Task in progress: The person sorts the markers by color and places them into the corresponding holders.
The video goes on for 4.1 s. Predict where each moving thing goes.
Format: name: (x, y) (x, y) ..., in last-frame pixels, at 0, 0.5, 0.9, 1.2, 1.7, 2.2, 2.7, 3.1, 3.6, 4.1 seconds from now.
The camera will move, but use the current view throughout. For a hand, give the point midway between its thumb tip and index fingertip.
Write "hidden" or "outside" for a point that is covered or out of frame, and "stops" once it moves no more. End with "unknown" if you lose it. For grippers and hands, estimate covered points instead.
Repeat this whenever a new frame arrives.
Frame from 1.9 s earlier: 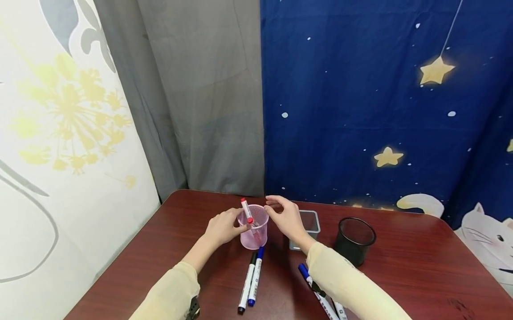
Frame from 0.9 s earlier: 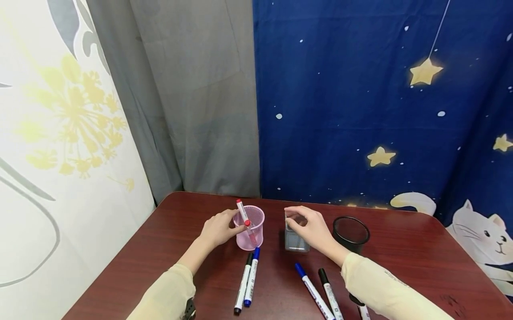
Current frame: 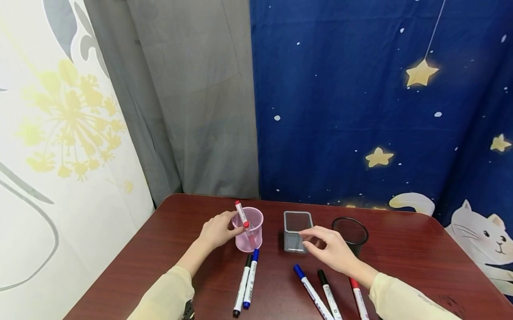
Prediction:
right hand: (297, 241) (306, 249) (315, 264) (321, 273) (332, 284) (344, 296) (348, 300) (349, 301) (357, 305) (358, 308)

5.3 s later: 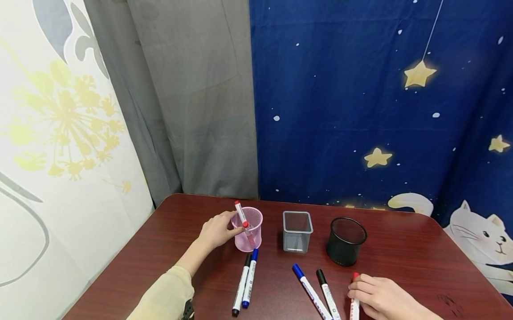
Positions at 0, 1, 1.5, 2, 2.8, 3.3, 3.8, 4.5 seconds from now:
white marker with red cap: (355, 300) (339, 295) (332, 293) (324, 284) (312, 274) (306, 269) (301, 265) (294, 259)
right hand: (349, 300) (335, 292) (329, 289) (318, 284) (304, 278) (299, 276) (294, 271) (286, 267)

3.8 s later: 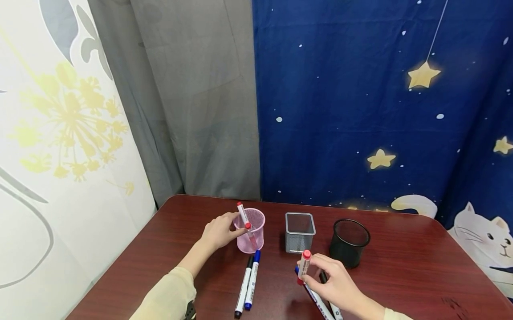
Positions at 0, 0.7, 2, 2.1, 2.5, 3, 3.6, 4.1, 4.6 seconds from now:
white marker with red cap: (304, 267) (297, 262) (288, 245) (288, 243) (284, 238) (280, 228) (278, 219) (275, 213) (271, 207)
right hand: (297, 274) (289, 269) (280, 251) (280, 249) (276, 243) (273, 234) (271, 224) (268, 218) (264, 211)

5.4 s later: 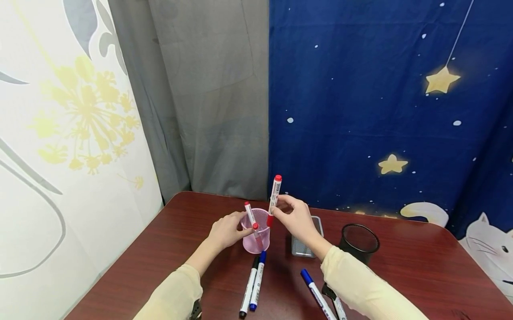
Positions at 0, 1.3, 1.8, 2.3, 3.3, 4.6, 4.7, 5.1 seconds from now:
white marker with red cap: (274, 200) (261, 193) (258, 194) (259, 197) (263, 228) stops
left hand: (246, 222) (246, 223) (246, 223) (246, 223) (245, 223) (246, 225) (245, 224) (250, 244)
right hand: (267, 205) (254, 198) (252, 199) (253, 201) (270, 202) (316, 222) (316, 223) (316, 226)

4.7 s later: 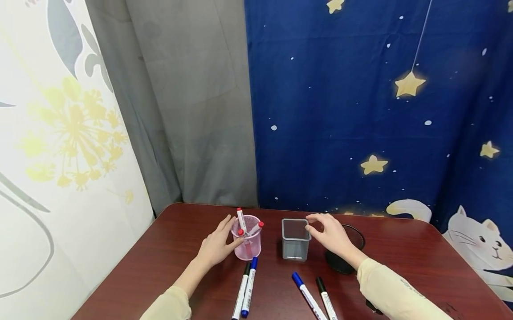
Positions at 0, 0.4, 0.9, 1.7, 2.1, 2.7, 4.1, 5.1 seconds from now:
white marker with blue cap: (249, 287) (249, 287) (249, 287) (251, 287) (253, 287) (254, 286) (262, 291) (269, 292)
left hand: (235, 229) (238, 246) (255, 301) (248, 299) (252, 298) (251, 300) (263, 299) (272, 294)

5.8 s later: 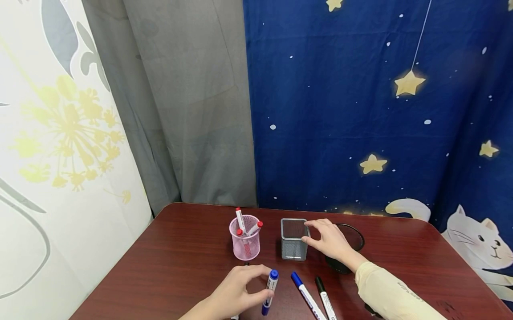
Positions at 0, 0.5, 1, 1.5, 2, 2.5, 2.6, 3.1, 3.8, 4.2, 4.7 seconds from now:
white marker with blue cap: (269, 292) (269, 285) (271, 280) (272, 269) (275, 260) (279, 250) (280, 248) (281, 241) (281, 229) (281, 225) (281, 218)
left hand: (271, 288) (270, 281) (272, 275) (272, 263) (275, 253) (279, 243) (280, 242) (280, 234) (280, 221) (280, 216) (279, 210)

